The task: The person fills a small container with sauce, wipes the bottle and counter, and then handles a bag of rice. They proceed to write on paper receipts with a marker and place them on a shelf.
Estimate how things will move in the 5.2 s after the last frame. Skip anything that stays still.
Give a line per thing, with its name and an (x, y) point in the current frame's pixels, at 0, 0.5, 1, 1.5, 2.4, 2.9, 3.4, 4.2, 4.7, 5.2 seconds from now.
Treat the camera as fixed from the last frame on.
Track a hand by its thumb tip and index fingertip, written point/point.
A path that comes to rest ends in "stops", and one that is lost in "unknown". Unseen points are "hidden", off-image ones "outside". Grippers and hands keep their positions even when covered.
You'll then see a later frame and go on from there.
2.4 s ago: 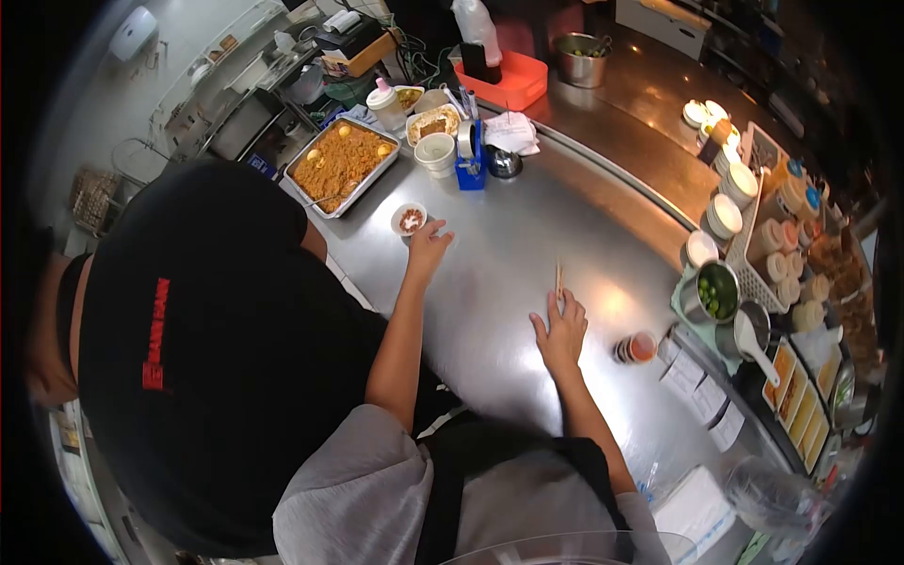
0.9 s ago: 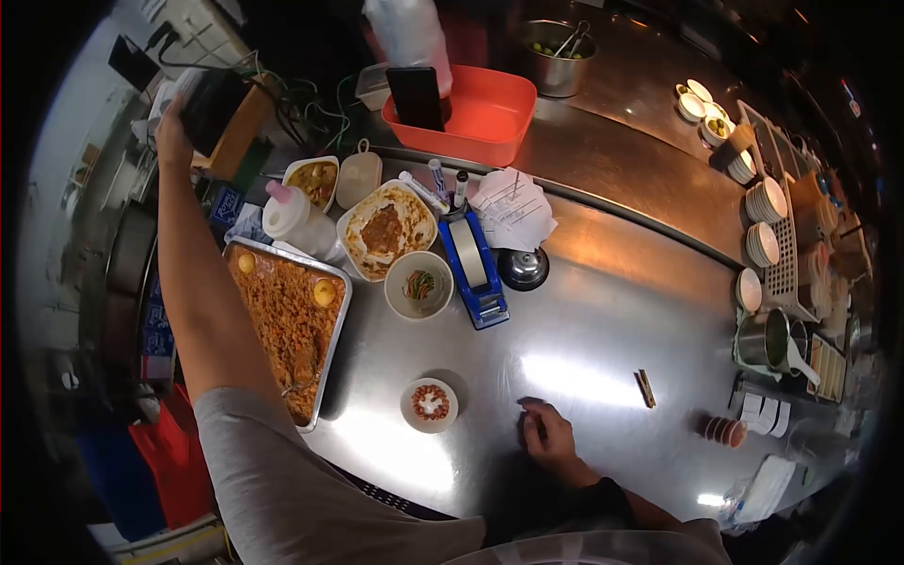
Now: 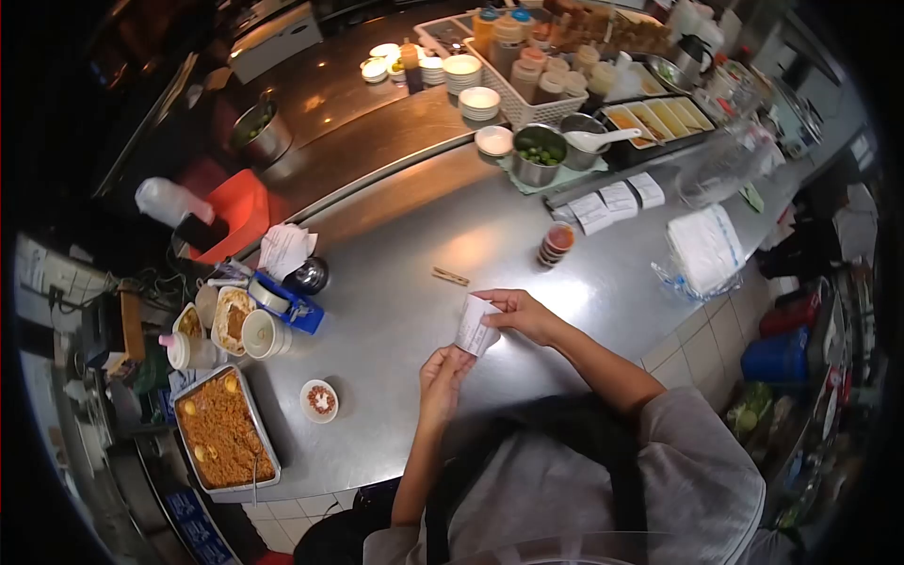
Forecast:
printed paper receipt: (476, 325) (524, 323) (568, 338) (624, 358) (621, 364) (612, 359) (602, 352) (385, 347) (381, 356) (377, 356)
printed paper receipt: hidden (517, 351) hidden hidden hidden hidden (562, 376) (476, 362) (494, 355) (494, 355)
scrap paper receipt: hidden hidden hidden hidden hidden hidden hidden (274, 247) (252, 227) (317, 226)
left hand: (454, 352)/(460, 340) (515, 331)/(508, 308) (573, 341)/(562, 323) (645, 375)/(643, 365) (643, 377)/(641, 367) (637, 378)/(634, 365) (620, 382)/(614, 365) (396, 361)/(379, 357) (410, 354)/(399, 343) (406, 348)/(388, 340)
right hand: (483, 319)/(468, 298) (569, 362)/(563, 352) (628, 400)/(621, 397) (682, 368)/(678, 372) (698, 385)/(699, 393) (690, 349)/(693, 354) (628, 359)/(604, 371) (287, 242)/(301, 228) (267, 208)/(267, 207) (318, 211)/(313, 212)

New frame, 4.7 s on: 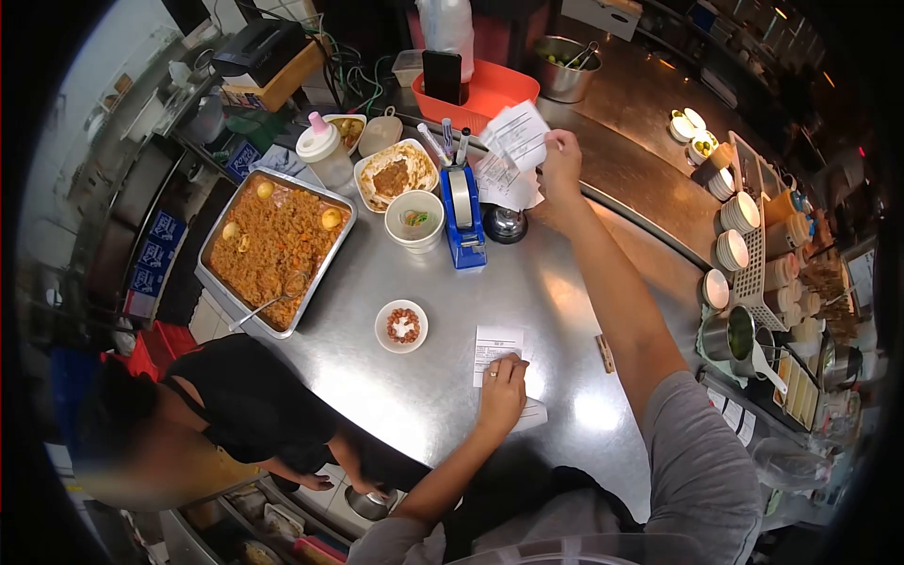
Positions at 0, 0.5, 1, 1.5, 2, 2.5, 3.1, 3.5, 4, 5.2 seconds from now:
printed paper receipt: (497, 353) (496, 351) (492, 345) (492, 345) (492, 345) (492, 345) (492, 345) (493, 377) (535, 400) (535, 400)
scrap paper receipt: (518, 136) (565, 201) (526, 304) (526, 304) (526, 304) (526, 304) (526, 304) (559, 381) (587, 438) (591, 440)
scrap paper receipt: hidden (498, 170) (490, 164) (514, 135) (526, 143) (509, 165) (507, 175) stops
white marker with black cap: (462, 147) (462, 147) (462, 147) (462, 147) (462, 147) (462, 147) (540, 184) (579, 353) (583, 446) (605, 409)
left hand: (522, 379)/(525, 362) (527, 373)/(522, 353) (527, 376)/(536, 350) (527, 377)/(535, 350) (528, 377)/(532, 349) (527, 375)/(530, 348) (526, 376)/(530, 351) (534, 397)/(534, 373) (576, 446)/(583, 426) (583, 447)/(576, 439)
right hand: (543, 137)/(542, 136) (575, 190)/(569, 185) (499, 195)/(499, 179) (516, 145)/(516, 133) (531, 144)/(533, 140) (502, 171)/(519, 152) (504, 188)/(512, 185) (566, 365)/(581, 364) (586, 454)/(596, 449) (592, 423)/(596, 436)

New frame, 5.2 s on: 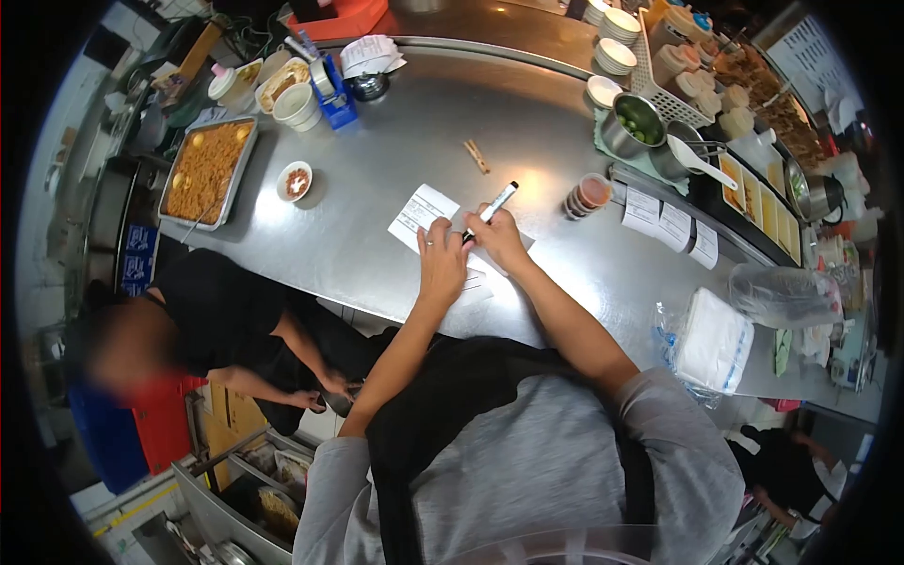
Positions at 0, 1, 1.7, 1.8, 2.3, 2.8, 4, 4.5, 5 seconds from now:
scrap paper receipt: (483, 243) (481, 238) (501, 232) stops
white marker with black cap: (492, 209) (510, 196) (507, 200) (506, 201) (501, 205) (515, 192) (515, 194) (513, 198) (529, 186)
right hand: (467, 215)/(479, 230) (482, 195)/(486, 197) (475, 209)/(491, 213) (475, 211)/(491, 215) (477, 215)/(488, 217) (484, 202)/(496, 207) (485, 202)/(498, 206) (484, 206)/(495, 209) (492, 192)/(507, 199)

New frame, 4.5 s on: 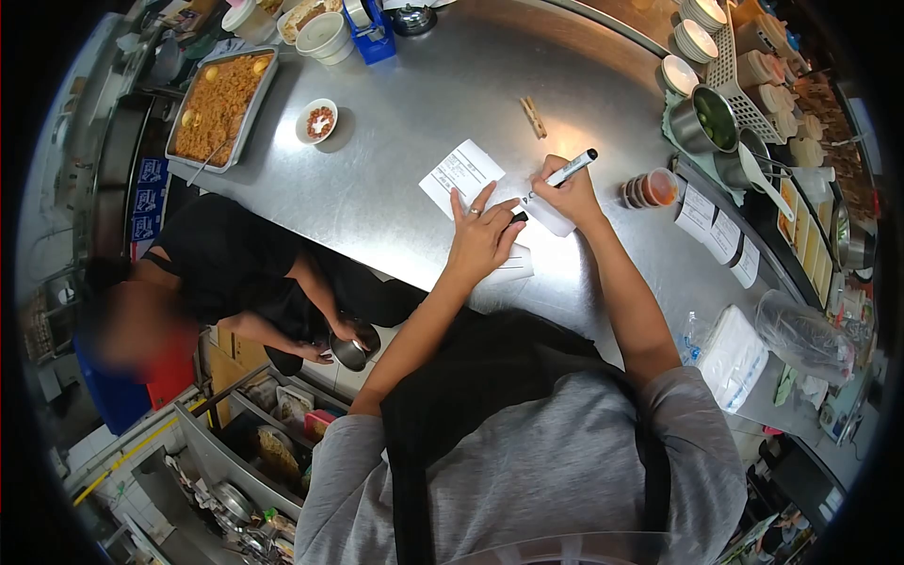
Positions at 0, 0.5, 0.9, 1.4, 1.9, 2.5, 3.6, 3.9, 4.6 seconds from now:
printed paper receipt: (460, 177) (460, 177) (460, 177) (460, 177) (460, 177) (460, 177) (460, 177) (522, 211) (530, 215)
scrap paper receipt: (548, 212) (548, 212) (548, 212) (548, 212) (548, 212) (548, 212) (566, 194) (573, 219) (702, 239)
white marker with black cap: (568, 171) (588, 162) (580, 163) (573, 193) (563, 191) (543, 199) (612, 194) (625, 233) (707, 281)
left hand: (520, 225)/(517, 212) (521, 226)/(516, 215) (521, 225)/(516, 214) (512, 219)/(513, 207) (506, 215)/(500, 185) (531, 217)/(527, 192) (539, 218)/(535, 195) (548, 252)/(546, 235) (558, 245)/(554, 235)
right hand: (537, 177)/(548, 182) (549, 163)/(564, 174) (549, 166)/(562, 176) (535, 197)/(544, 196) (524, 210)/(534, 215) (535, 195)/(505, 213) (588, 202)/(589, 198) (602, 222)/(597, 214) (705, 260)/(711, 245)

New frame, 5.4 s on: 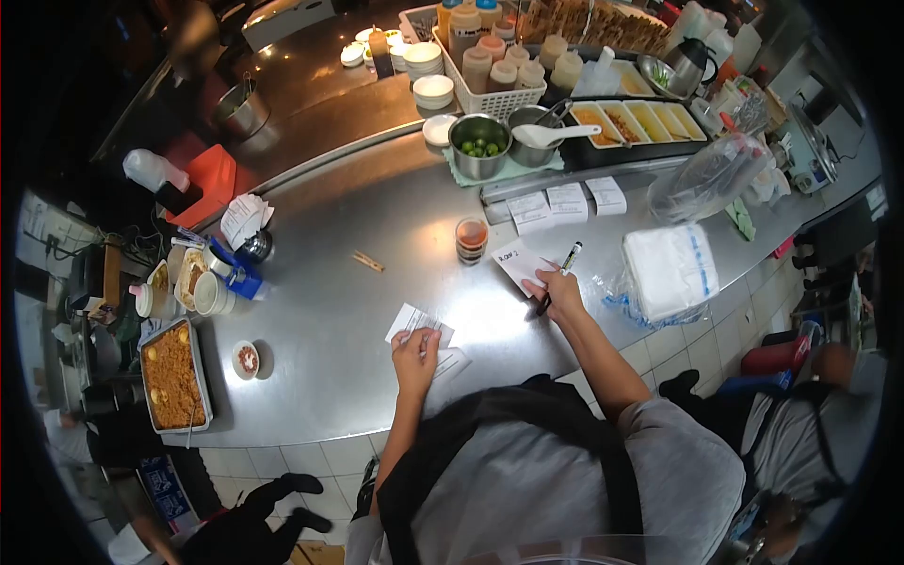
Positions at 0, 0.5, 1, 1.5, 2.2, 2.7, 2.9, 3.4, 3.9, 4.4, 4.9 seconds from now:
printed paper receipt: (418, 326) (419, 326) (419, 327) (419, 326) (418, 326) (414, 326) (408, 328) (407, 329) (413, 363) (430, 375) (428, 372)
printed paper receipt: (451, 364) (451, 364) (451, 364) (451, 364) (451, 364) (451, 364) (437, 359) (442, 355) (447, 350) (540, 233) (623, 195)
scrap paper receipt: (520, 264) (504, 243) (501, 240) (490, 225) (485, 220) stops
white marker with black cap: (558, 277) (537, 243) (535, 236) (520, 224) (486, 255) (495, 260) (470, 321) (451, 322) (466, 315) (577, 232) (637, 172)
stack of small sauce cups: (472, 240) (472, 240) (467, 244) (441, 259) stops
left hand: (437, 334)/(432, 335) (438, 333)/(433, 335) (437, 334)/(434, 335) (436, 334)/(433, 335) (436, 334)/(432, 335) (422, 333)/(421, 334) (411, 336)/(412, 336) (399, 341)/(384, 321) (399, 358)/(392, 354) (421, 371)/(421, 357) (421, 367)/(419, 354)
right hand: (541, 267)/(543, 258) (524, 241)/(521, 239) (518, 235)/(517, 238) (501, 221)/(501, 222) (499, 262)/(489, 242) (504, 265)/(492, 242) (452, 340)/(460, 335) (449, 348)/(453, 334) (455, 346)/(457, 334) (555, 233)/(557, 234) (635, 177)/(634, 174)

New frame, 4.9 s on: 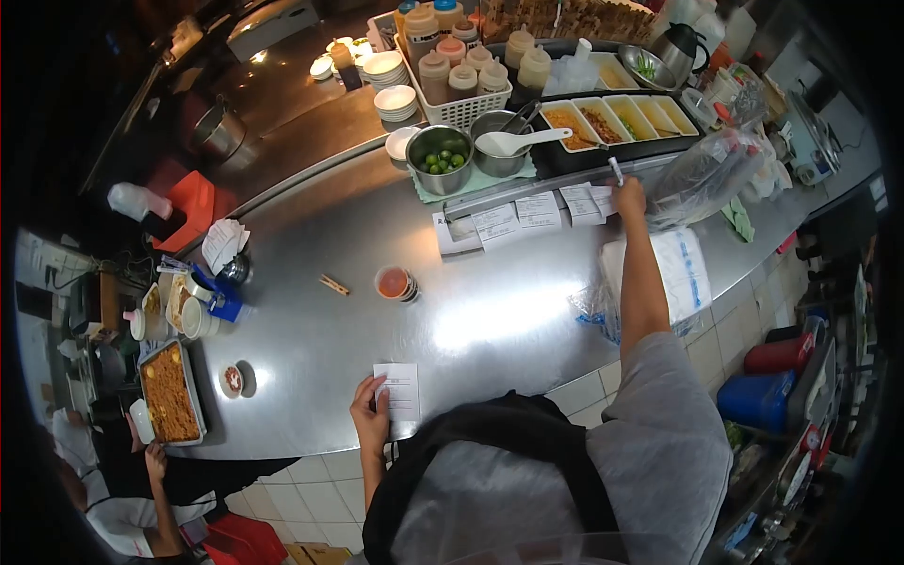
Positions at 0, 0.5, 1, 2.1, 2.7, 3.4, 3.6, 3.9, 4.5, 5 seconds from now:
printed paper receipt: (397, 393) (393, 388) (394, 389) (381, 383) (378, 385) (543, 342) (645, 367) (724, 382) (785, 348) (828, 334)
white marker with black cap: (619, 175) (625, 181) (617, 181) (498, 306) (493, 307) (493, 376) (617, 367) (702, 378) (776, 328) (826, 317)
left hand: (385, 391)/(383, 378) (383, 390)/(380, 377) (380, 388)/(378, 377) (377, 399)/(376, 379) (376, 402)/(378, 385) (522, 380)/(541, 348) (628, 389)/(649, 359) (712, 389)/(709, 375) (779, 346)/(780, 343) (829, 326)/(828, 332)
right hand: (616, 181)/(616, 177) (617, 183)/(622, 189) (617, 192)/(621, 180) (476, 301)/(487, 324) (471, 303)/(482, 325) (538, 400)/(535, 385) (654, 393)/(663, 377) (703, 406)/(731, 369) (779, 365)/(788, 352) (806, 371)/(814, 368)

